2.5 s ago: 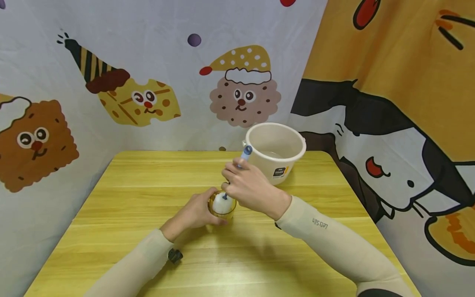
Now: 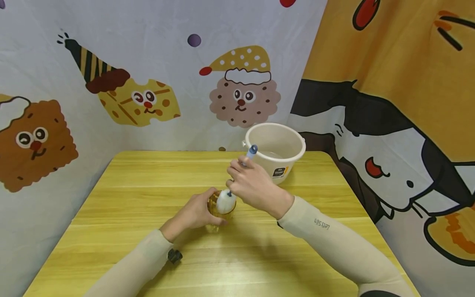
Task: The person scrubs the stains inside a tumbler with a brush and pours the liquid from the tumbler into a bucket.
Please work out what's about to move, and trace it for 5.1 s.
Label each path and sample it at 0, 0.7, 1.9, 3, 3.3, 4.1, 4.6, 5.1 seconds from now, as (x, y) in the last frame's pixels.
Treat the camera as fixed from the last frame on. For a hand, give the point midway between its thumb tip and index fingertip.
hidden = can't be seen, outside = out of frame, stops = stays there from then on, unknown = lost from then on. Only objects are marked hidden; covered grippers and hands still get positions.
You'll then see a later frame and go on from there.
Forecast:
sponge cup brush with blue handle: (239, 177) (236, 181) (231, 186) (238, 182) (239, 180) (240, 182) (236, 182) (234, 179)
right hand: (238, 183) (236, 187) (228, 193) (236, 188) (237, 186) (238, 187) (230, 187) (229, 185)

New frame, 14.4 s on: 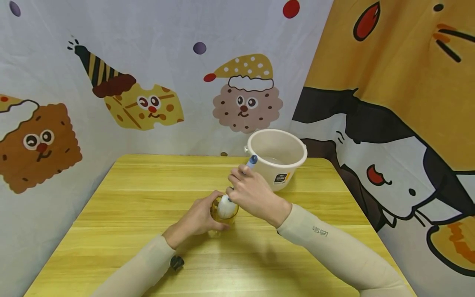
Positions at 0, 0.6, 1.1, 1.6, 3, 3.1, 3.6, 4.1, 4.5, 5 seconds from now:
sponge cup brush with blue handle: (239, 184) (241, 185) (242, 186) (241, 187) (236, 186) (236, 185) (241, 185) (245, 185) (250, 185) (259, 185)
right hand: (238, 191) (239, 192) (241, 193) (241, 194) (233, 192) (233, 191) (239, 190) (244, 192) (245, 189) (250, 190)

